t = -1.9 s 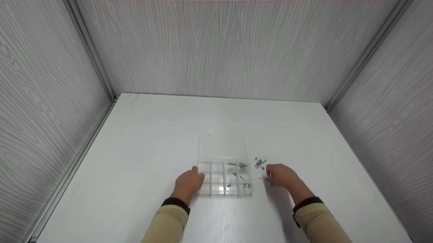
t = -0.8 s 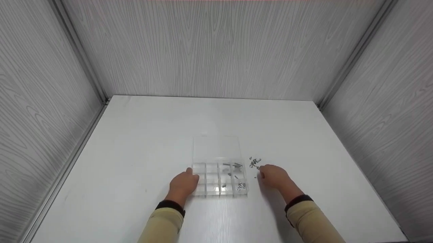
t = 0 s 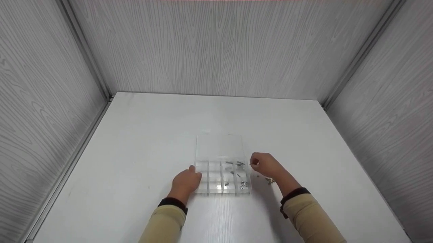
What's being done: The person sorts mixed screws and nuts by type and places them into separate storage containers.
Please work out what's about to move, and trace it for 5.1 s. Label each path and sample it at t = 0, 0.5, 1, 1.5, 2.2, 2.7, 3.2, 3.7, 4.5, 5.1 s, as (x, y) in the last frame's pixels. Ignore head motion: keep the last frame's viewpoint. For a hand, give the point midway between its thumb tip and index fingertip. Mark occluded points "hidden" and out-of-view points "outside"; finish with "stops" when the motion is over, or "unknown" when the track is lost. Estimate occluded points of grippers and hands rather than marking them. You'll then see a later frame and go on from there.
long silver screw: (254, 165) (244, 162) (241, 161) hidden hidden hidden hidden hidden hidden hidden
silver screw: hidden hidden hidden hidden hidden hidden (262, 162) (236, 159) hidden hidden
right hand: (248, 162) (242, 158) (238, 159) (239, 159) (262, 162) (266, 166) (261, 163) (237, 157) unknown

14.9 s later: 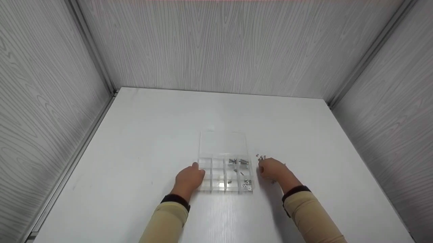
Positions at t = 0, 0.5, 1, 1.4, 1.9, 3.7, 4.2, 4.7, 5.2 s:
short silver screw: hidden (253, 166) (235, 170) hidden hidden hidden hidden hidden hidden
right hand: (260, 171) (251, 164) (237, 167) (247, 165) (263, 168) (247, 163) (264, 168) (267, 174) unknown

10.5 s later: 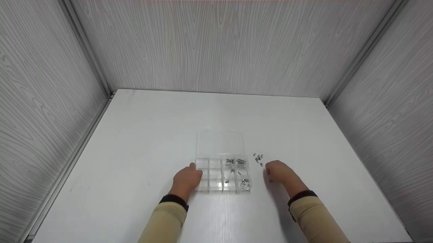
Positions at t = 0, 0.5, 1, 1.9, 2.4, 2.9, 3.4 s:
short silver screw: hidden hidden hidden (264, 168) (239, 166) (234, 169) hidden

